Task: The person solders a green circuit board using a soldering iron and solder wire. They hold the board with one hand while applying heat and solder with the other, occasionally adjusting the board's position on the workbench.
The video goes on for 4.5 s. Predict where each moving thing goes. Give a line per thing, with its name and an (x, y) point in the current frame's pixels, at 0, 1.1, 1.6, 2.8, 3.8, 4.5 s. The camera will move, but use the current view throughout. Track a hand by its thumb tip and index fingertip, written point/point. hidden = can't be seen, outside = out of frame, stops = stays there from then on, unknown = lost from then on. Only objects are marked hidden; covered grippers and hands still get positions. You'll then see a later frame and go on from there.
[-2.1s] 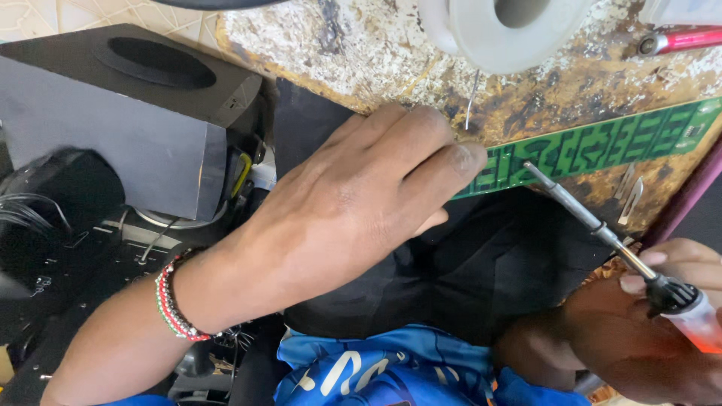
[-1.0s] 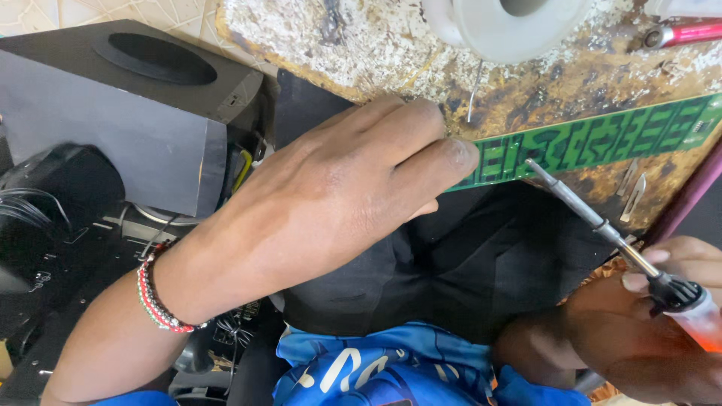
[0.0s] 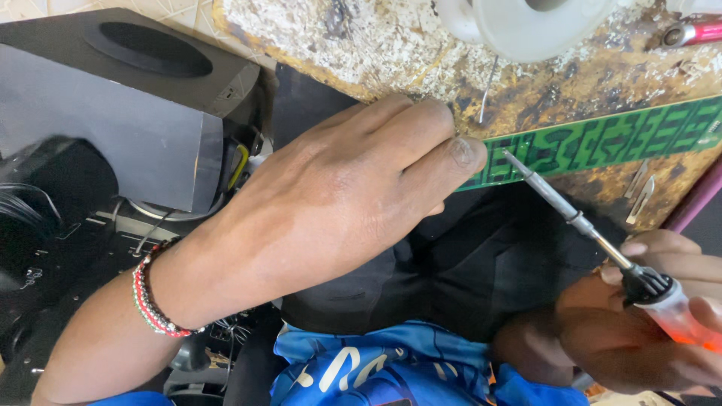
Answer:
right hand: (708, 380)/(681, 300) (702, 373)/(680, 298) (706, 369)/(648, 306) (702, 373)/(692, 296) (709, 372)/(633, 305) (708, 372)/(640, 307)

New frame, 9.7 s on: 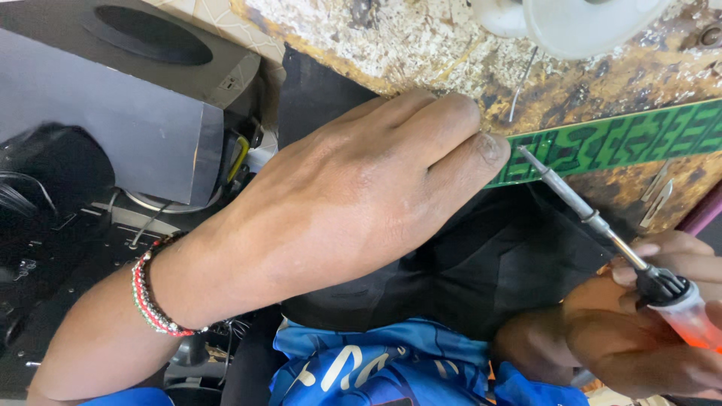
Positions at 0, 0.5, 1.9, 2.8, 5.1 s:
green circuit board: (593, 145) (593, 146) (592, 145) (591, 146) (658, 143)
left hand: (476, 148)/(442, 178) (480, 154)/(442, 177) (473, 149)/(447, 176) (470, 151)/(447, 178) (469, 197)/(531, 134)

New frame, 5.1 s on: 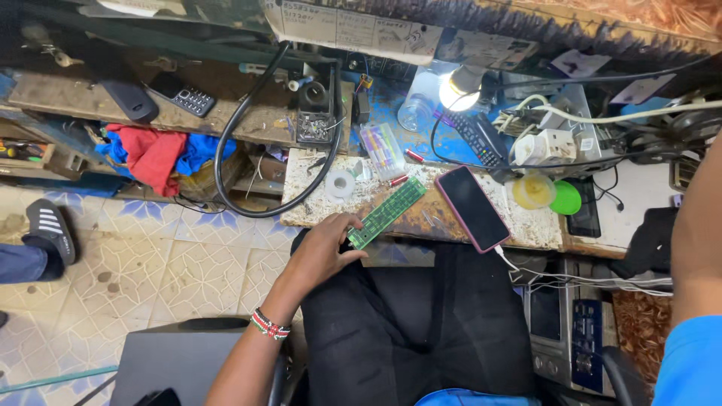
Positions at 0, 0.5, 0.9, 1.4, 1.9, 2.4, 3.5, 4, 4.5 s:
green circuit board: (387, 213) (381, 216) (381, 215) (385, 215) (385, 216) (380, 213) (371, 205) stops
small thin metal blade: hidden hidden hidden hidden (418, 232) hidden hidden (344, 213) (344, 214)
left hand: (363, 256)/(358, 226) (355, 258)/(353, 229) (359, 262)/(353, 234) (359, 262)/(357, 230) (360, 260)/(356, 229) (356, 255)/(356, 223) (344, 241)/(348, 229) (342, 240)/(347, 229) (354, 240)/(349, 222)

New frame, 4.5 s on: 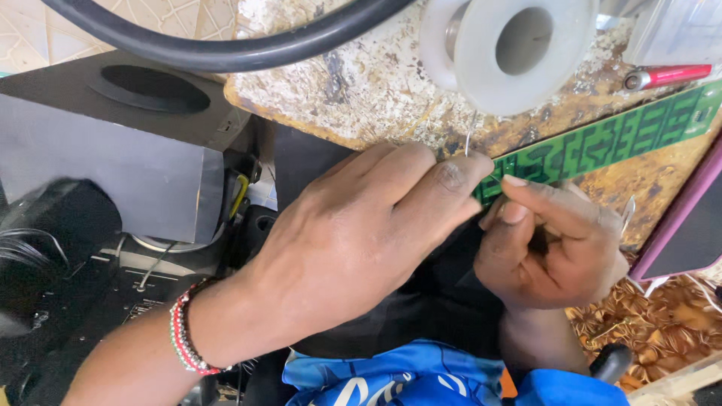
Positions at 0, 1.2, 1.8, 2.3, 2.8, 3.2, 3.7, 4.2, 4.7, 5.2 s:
green circuit board: (581, 150) (570, 151) (566, 152) (565, 150) (565, 150) (564, 149) (599, 205) (581, 207) (579, 204) (575, 209)
left hand: (457, 205)/(476, 162) (440, 173)/(466, 168) (440, 178)/(467, 162) (445, 177)/(470, 155) (447, 177)/(471, 154) (444, 168)/(457, 171) (473, 212)/(487, 186) (475, 212)/(472, 210) (471, 212)/(473, 205) (472, 217)/(471, 212)
right hand: (517, 203)/(505, 179) (516, 202)/(504, 180) (514, 202)/(505, 179) (514, 204)/(504, 180) (508, 205)/(506, 181) (514, 202)/(503, 178) (515, 196)/(500, 176) (520, 218)/(512, 181) (522, 205)/(527, 175) (530, 214)/(526, 181)

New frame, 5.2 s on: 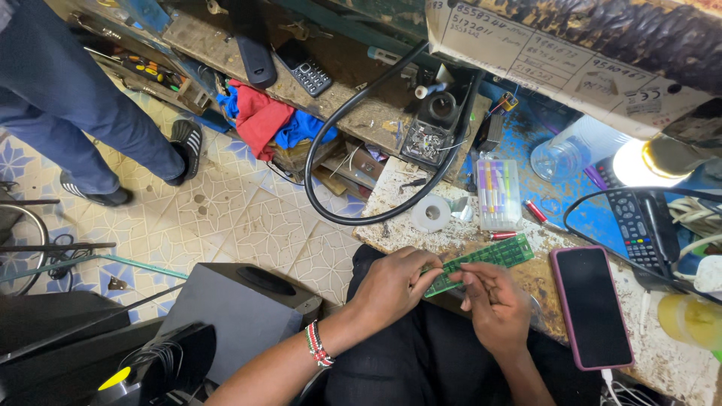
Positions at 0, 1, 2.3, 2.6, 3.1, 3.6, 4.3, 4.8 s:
green circuit board: (476, 265) (476, 266) (476, 263) (476, 263) (475, 259) (471, 249) (466, 247) (466, 247)
small thin metal blade: hidden hidden hidden hidden (463, 270) (458, 278) (480, 279) (478, 283)
right hand: (468, 278)/(465, 267) (466, 279)/(461, 274) (484, 275)/(477, 268) (487, 275)/(481, 270) (471, 277)/(472, 271) (464, 280)/(468, 279) (488, 273)/(495, 279) (485, 278)/(488, 282)

